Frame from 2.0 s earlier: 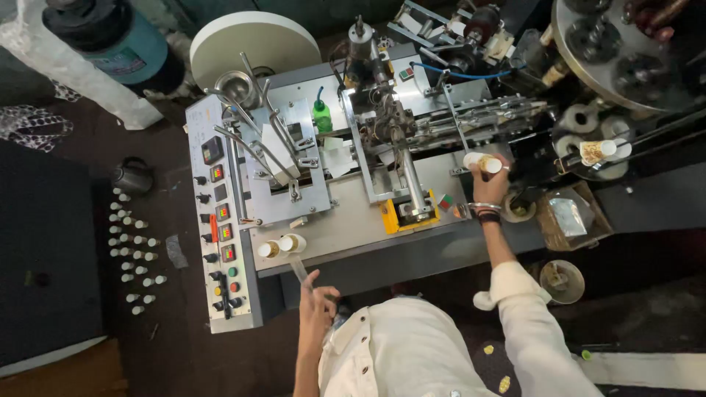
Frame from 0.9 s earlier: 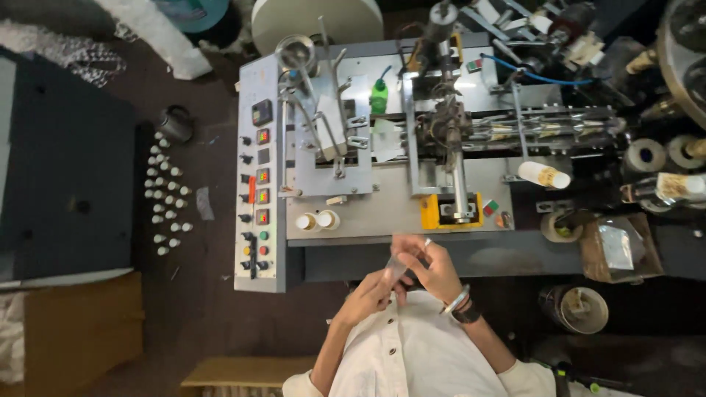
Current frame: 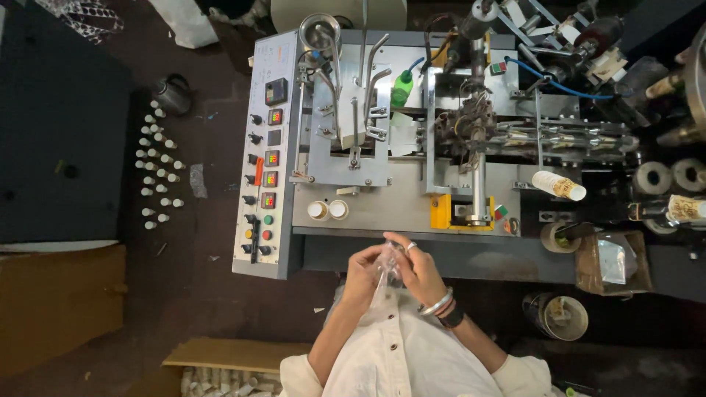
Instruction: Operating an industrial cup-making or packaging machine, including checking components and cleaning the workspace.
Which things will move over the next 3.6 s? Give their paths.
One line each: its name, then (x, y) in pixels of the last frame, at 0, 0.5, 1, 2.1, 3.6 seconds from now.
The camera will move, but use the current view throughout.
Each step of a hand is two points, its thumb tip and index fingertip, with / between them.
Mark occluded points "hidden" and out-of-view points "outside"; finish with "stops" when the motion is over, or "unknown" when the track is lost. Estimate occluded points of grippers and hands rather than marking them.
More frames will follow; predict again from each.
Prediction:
clear plastic sleeve: (387, 266) (386, 277) (370, 311) (336, 290) hidden
stack of printed paper cups: (339, 208) (339, 208) (339, 208) (329, 298) hidden
left hand: (388, 257)/(392, 249) (376, 272)/(377, 277) (370, 301)/(363, 305) (343, 263)/(348, 265) (406, 99)/(393, 70)
right hand: (397, 252)/(389, 237) (396, 252)/(390, 262) (371, 303)/(379, 299) (355, 256)/(349, 265) (588, 325)/(585, 319)

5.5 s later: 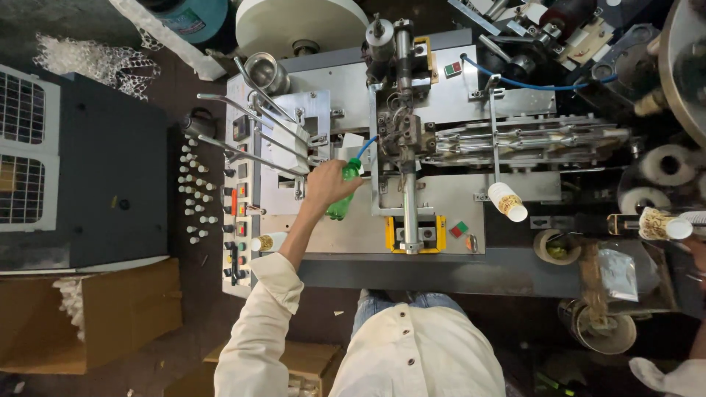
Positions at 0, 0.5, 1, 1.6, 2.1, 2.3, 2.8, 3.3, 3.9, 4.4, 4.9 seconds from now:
green bottle with blue nozzle: (344, 187) (345, 190) (340, 148) (361, 113) stops
stack of printed paper cups: (507, 202) (507, 202) (507, 202) (507, 202) (507, 202) (507, 202) (507, 202) (530, 207) (315, 309) (273, 310) (266, 317)
stack of printed paper cups: hidden hidden (690, 260) (524, 275) (443, 266) (456, 275) (535, 234) (577, 218) (355, 285) (318, 259) (306, 247)
left hand: (361, 181)/(344, 172) (364, 182)/(346, 174) (351, 148)/(335, 130) (362, 115)/(342, 99) (422, 246)/(429, 235) (423, 250)/(439, 235) (407, 284)/(416, 272) (361, 282)/(371, 278) (311, 290)/(336, 292) (266, 303)/(281, 301) (256, 311)/(271, 308)

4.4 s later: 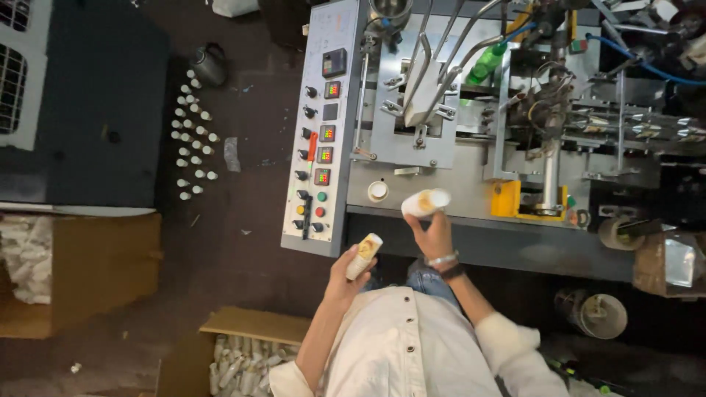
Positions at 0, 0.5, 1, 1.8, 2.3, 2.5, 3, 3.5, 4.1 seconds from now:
stack of printed paper cups: (363, 256) (354, 263) (417, 271) (647, 160) (633, 159) stops
stack of printed paper cups: (425, 203) (399, 192) (391, 184) stops
clear plastic sleeve: hidden hidden hidden hidden hidden hidden hidden (558, 234) (484, 231)
left hand: (354, 249)/(365, 248) (342, 257)/(353, 256) (397, 243)/(425, 255) (459, 252)/(460, 247) (470, 251)/(467, 249) (489, 252)/(484, 250) (508, 242)/(502, 239) (576, 251)/(557, 212) (470, 225)/(471, 225)
right hand: (406, 216)/(420, 201) (390, 203)/(407, 180) (406, 285)/(410, 256) (612, 158)/(641, 152) (647, 241)/(662, 243) (637, 254)/(650, 253) (665, 261)/(673, 254) (572, 242)/(564, 250) (508, 236)/(510, 235)

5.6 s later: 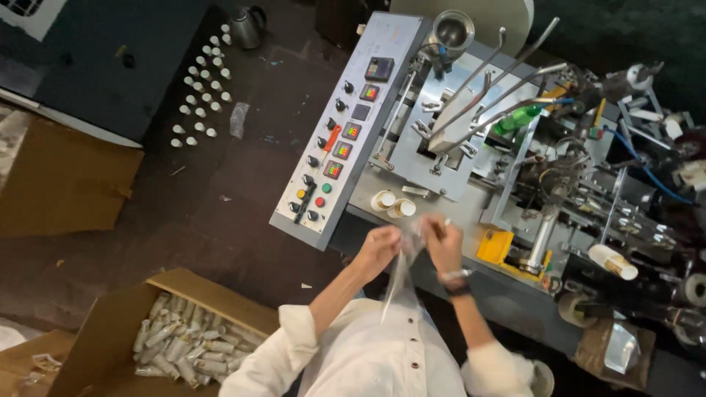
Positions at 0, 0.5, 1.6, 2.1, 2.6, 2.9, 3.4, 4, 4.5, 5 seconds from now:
stack of printed paper cups: (403, 208) (392, 260) (303, 382) hidden hidden hidden hidden hidden hidden hidden
clear plastic sleeve: (402, 265) (394, 256) (302, 380) hidden hidden hidden hidden hidden hidden hidden
small plastic pouch of brown flakes: hidden hidden hidden hidden (444, 256) (444, 256) (436, 257) (391, 331) (425, 304) (442, 222)
left hand: (395, 233)/(399, 237) (386, 247)/(393, 247) outside (398, 396)/(392, 390) (391, 379)/(387, 375) (390, 376)/(387, 375) (390, 380)/(389, 378) (380, 388)/(366, 381) (421, 315)/(416, 300) (435, 218)/(433, 219)
right hand: (427, 224)/(424, 223) (406, 241)/(405, 239) (435, 346)/(435, 344) (448, 275)/(451, 279) (452, 272)/(455, 267) (439, 263)/(447, 262) (448, 255)/(442, 261) (407, 328)/(412, 340) (424, 307)/(420, 309) (455, 231)/(462, 219)

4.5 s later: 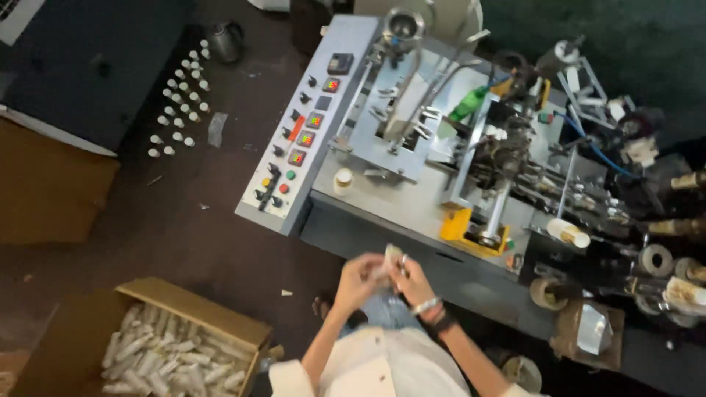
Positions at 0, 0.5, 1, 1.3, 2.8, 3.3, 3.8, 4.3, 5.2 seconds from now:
small plastic pouch of brown flakes: (388, 262) (418, 192) (414, 186) (413, 187) (415, 189) (419, 179) (412, 198) (409, 194) (406, 181)
left hand: (384, 273)/(382, 260) (411, 187)/(410, 190) (401, 184)/(395, 191) (405, 186)/(397, 190) (411, 168)/(432, 175) (409, 178)/(425, 185) (405, 190)/(421, 196) (399, 192)/(408, 195) (398, 181)/(397, 177)
right hand: (388, 267)/(386, 270) (433, 204)/(440, 193) (428, 193)/(434, 185) (423, 191)/(427, 183) (442, 178)/(438, 164) (418, 192)/(421, 190) (411, 209)/(416, 211) (415, 196)/(415, 200) (411, 186)/(412, 182)

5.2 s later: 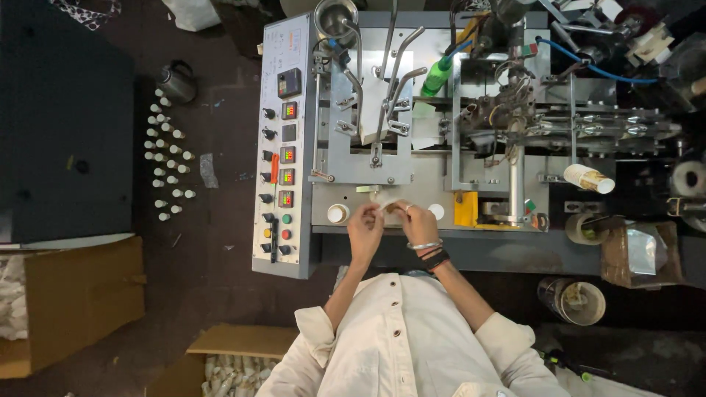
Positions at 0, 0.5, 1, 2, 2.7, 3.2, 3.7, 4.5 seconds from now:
small plastic pouch of brown flakes: (388, 208) (394, 209) (379, 204) (379, 204) (390, 209) (386, 206) (385, 207) (369, 209)
left hand: (380, 212)/(378, 207) (386, 220)/(384, 208) (372, 205)/(405, 200) (345, 213)/(387, 191) (326, 223)/(352, 206) (326, 226)/(349, 210) (325, 226)/(348, 210) (375, 213)/(402, 200)
right hand: (395, 211)/(394, 205) (407, 212)/(407, 205) (399, 247)/(392, 236) (392, 218)/(385, 209) (395, 216)/(408, 216) (384, 217)/(381, 209) (400, 214)/(402, 215) (389, 258)/(382, 249)

